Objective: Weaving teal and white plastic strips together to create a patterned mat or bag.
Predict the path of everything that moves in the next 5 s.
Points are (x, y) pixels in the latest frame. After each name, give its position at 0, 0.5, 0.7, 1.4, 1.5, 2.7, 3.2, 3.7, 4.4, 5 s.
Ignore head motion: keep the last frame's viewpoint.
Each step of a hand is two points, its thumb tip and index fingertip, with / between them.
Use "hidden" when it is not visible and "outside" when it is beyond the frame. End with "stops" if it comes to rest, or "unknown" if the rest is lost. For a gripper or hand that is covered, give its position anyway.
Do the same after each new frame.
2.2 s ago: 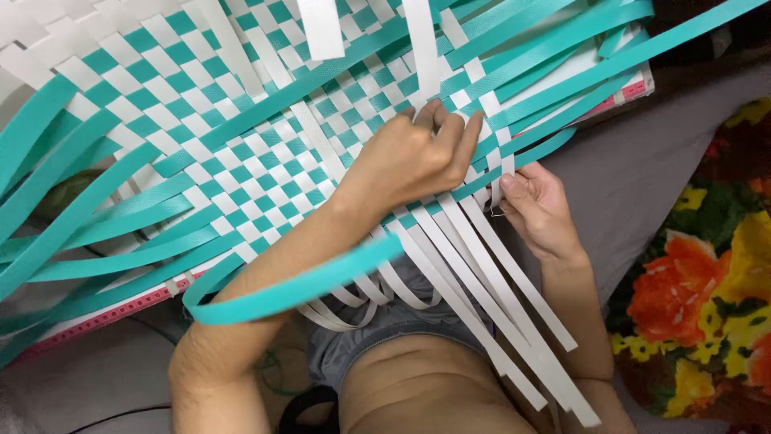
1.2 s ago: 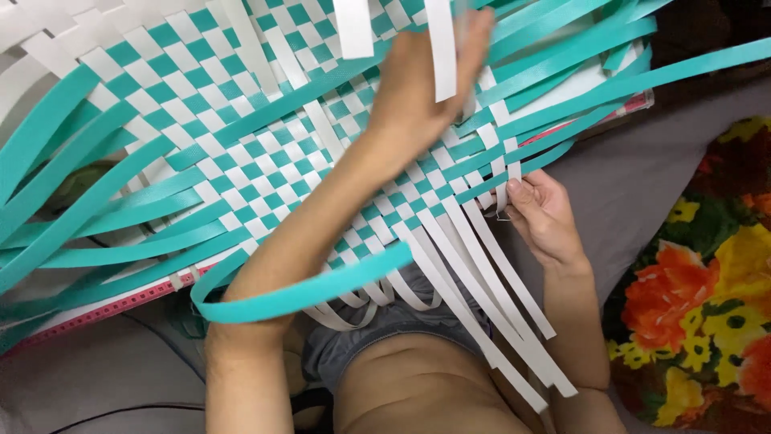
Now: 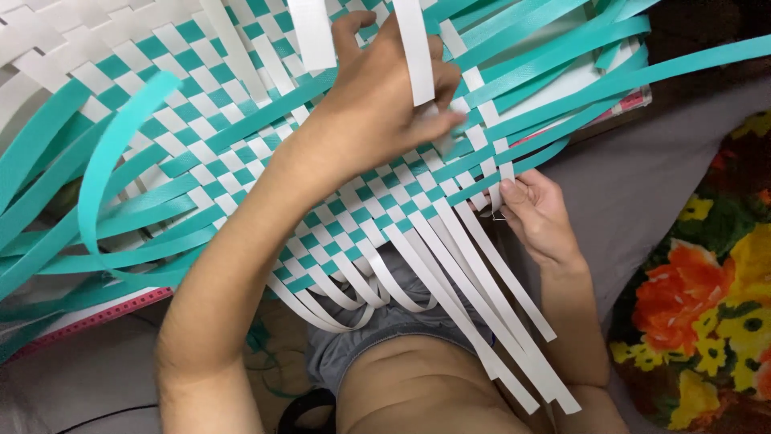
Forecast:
left hand: (457, 109)/(427, 110) (399, 88)/(430, 100) (464, 111)/(456, 148) (457, 134)/(463, 120) (452, 140)/(462, 121) (423, 134)/(433, 132) (452, 107)/(441, 123) (460, 110)/(447, 121) (467, 121)/(459, 103) (457, 125)/(456, 93)
right hand: (505, 183)/(503, 190) (504, 184)/(499, 185) (505, 184)/(515, 199) (505, 181)/(497, 179) (507, 177)/(506, 185) (456, 169)/(469, 187) (456, 169)/(479, 189) (464, 165)/(496, 186) (458, 167)/(489, 178) (457, 166)/(461, 133)

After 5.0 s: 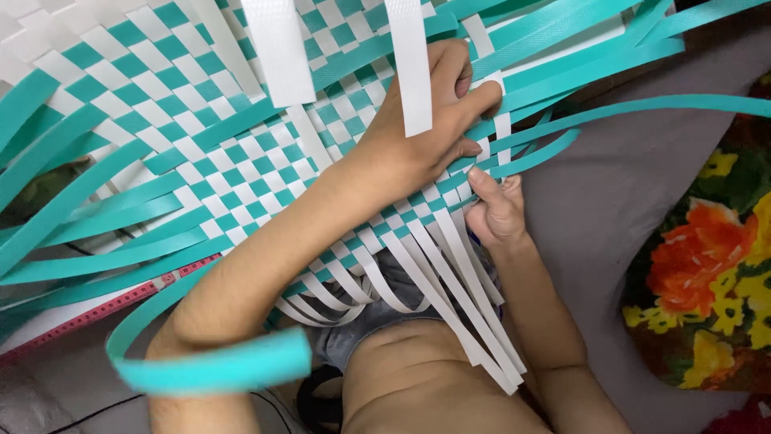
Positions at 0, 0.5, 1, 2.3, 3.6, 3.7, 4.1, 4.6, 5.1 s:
white plastic strip: hidden hidden (461, 82) (470, 91) (467, 97) (463, 94) (461, 88) (466, 87) (471, 86)
left hand: (474, 134)/(477, 105) (454, 132)/(516, 93) (478, 101)/(536, 80) (469, 120)/(548, 107) (498, 150)/(517, 66) (503, 150)/(513, 59) (507, 143)/(502, 66) (478, 144)/(518, 79) (462, 160)/(526, 91)
right hand: (471, 171)/(479, 134) (473, 174)/(482, 163) (480, 172)/(482, 141) (473, 188)/(493, 123) (479, 187)/(484, 159) (480, 188)/(485, 160) (500, 177)/(512, 151) (509, 179)/(515, 144) (484, 190)/(501, 153)

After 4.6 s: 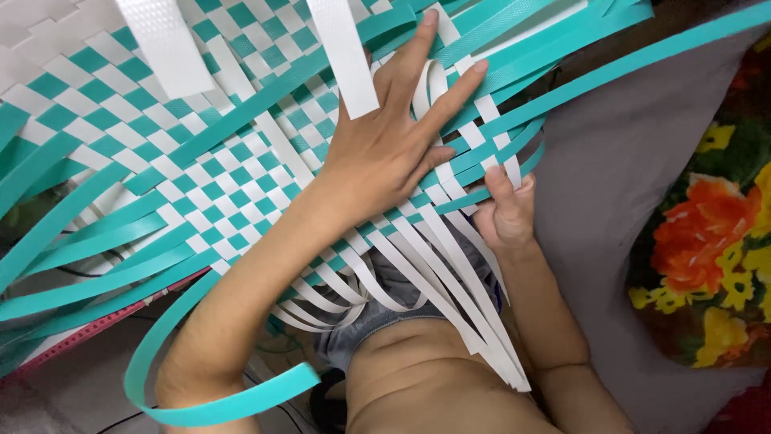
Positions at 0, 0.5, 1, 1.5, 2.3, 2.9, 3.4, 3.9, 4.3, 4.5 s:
white plastic strip: (431, 82) (437, 81) (433, 81) (442, 83) (456, 96) (455, 115) (458, 95) (460, 100) (470, 111) (473, 118)
left hand: (452, 138)/(477, 70) (439, 155)/(488, 81) (472, 158)/(483, 53) (463, 131)/(491, 71) (436, 119)/(508, 91) (460, 120)/(479, 51) (458, 110)/(484, 72) (458, 113)/(493, 94) (454, 108)/(481, 67) (474, 127)/(484, 123)
right hand: (489, 170)/(493, 134) (466, 183)/(480, 144) (464, 183)/(479, 137) (464, 178)/(477, 135) (464, 175)/(494, 118) (464, 174)/(479, 124) (464, 174)/(486, 117) (464, 174)/(483, 119) (465, 174)/(474, 126) (465, 172)/(477, 124)

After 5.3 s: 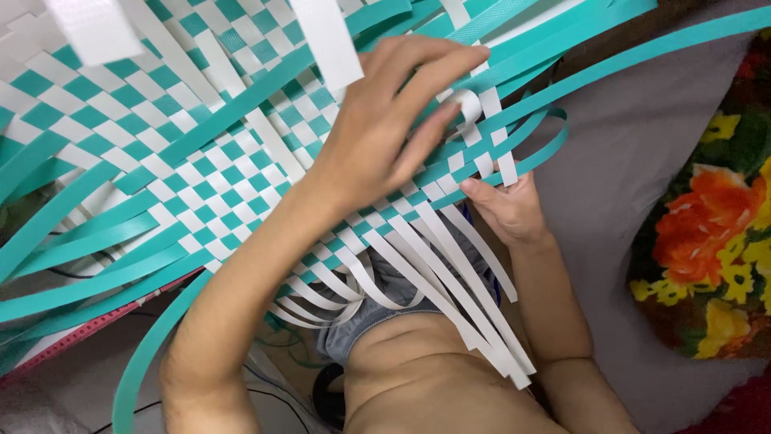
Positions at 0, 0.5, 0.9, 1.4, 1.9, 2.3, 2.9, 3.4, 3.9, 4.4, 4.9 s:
white plastic strip: (469, 104) (466, 99) (466, 99) (466, 99) (466, 99) (466, 99) (466, 99) (471, 95) (465, 118) (453, 114) (441, 113)
left hand: (458, 101)/(477, 55) (473, 180)/(461, 183) (454, 177)/(456, 178) (401, 136)/(421, 129) (440, 167)/(444, 175) (439, 150)/(443, 172) (417, 121)/(426, 70) (448, 113)/(471, 114) (445, 135)/(468, 124) (425, 132)/(450, 117) (410, 145)/(448, 139)
right hand: (462, 181)/(479, 121) (459, 182)/(460, 163) (460, 183)/(465, 145) (466, 183)/(481, 126) (468, 186)/(476, 136) (467, 183)/(477, 138) (465, 180)/(470, 136) (466, 180)/(473, 130) (465, 181)/(467, 134) (465, 180)/(468, 139) (464, 180)/(469, 130)

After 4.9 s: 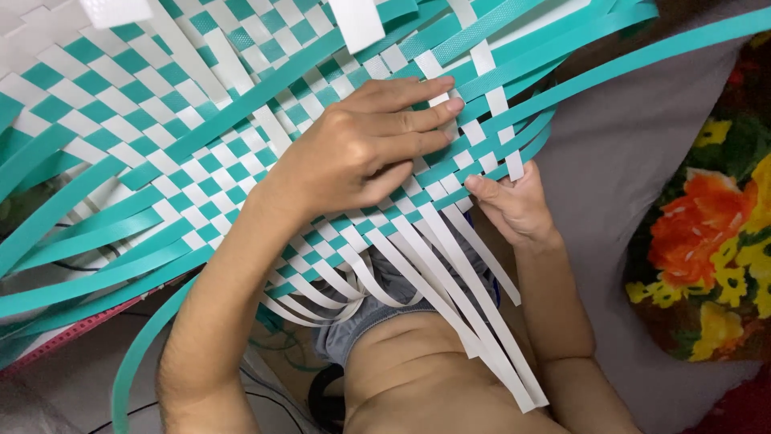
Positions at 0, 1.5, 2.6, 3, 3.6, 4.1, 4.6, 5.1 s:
white plastic strip: hidden hidden (413, 85) (472, 176) stops
left hand: (416, 143)/(454, 138) (460, 129)/(477, 131) (403, 30)/(368, 96) (432, 174)/(447, 135) (427, 153)/(439, 139) (411, 166)/(430, 140) (392, 153)/(417, 137) (394, 155)/(410, 138)
right hand: (467, 180)/(472, 131) (465, 181)/(470, 135) (467, 180)/(468, 159) (468, 178)/(465, 157) (471, 180)/(468, 157) (477, 172)/(476, 133) (478, 175)/(481, 132) (473, 173)/(474, 142)

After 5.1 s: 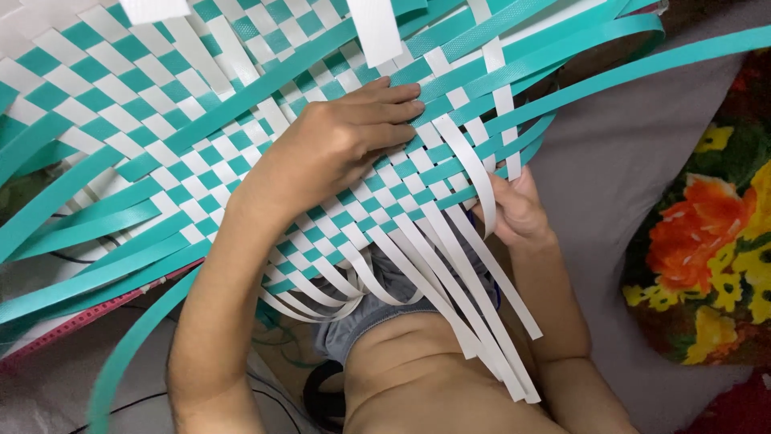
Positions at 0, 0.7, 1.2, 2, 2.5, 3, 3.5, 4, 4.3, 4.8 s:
white plastic strip: hidden hidden hidden (508, 304) (488, 296) (471, 250) (463, 208) (403, 103) (475, 261) (504, 282)
left hand: (400, 152)/(417, 135) (404, 160)/(412, 154) (436, 179)/(427, 149) (397, 146)/(412, 151) (406, 143)/(411, 160) (424, 153)/(426, 146) (434, 126)/(443, 111) (432, 140)/(437, 106) (450, 208)/(454, 188) (434, 211)/(449, 190)
right hand: (478, 172)/(480, 141) (484, 174)/(479, 135) (477, 173)/(467, 141) (481, 185)/(475, 173) (483, 179)/(474, 172) (466, 177)/(455, 151) (470, 177)/(469, 131) (460, 178)/(448, 127) (469, 173)/(461, 139) (454, 178)/(445, 151)

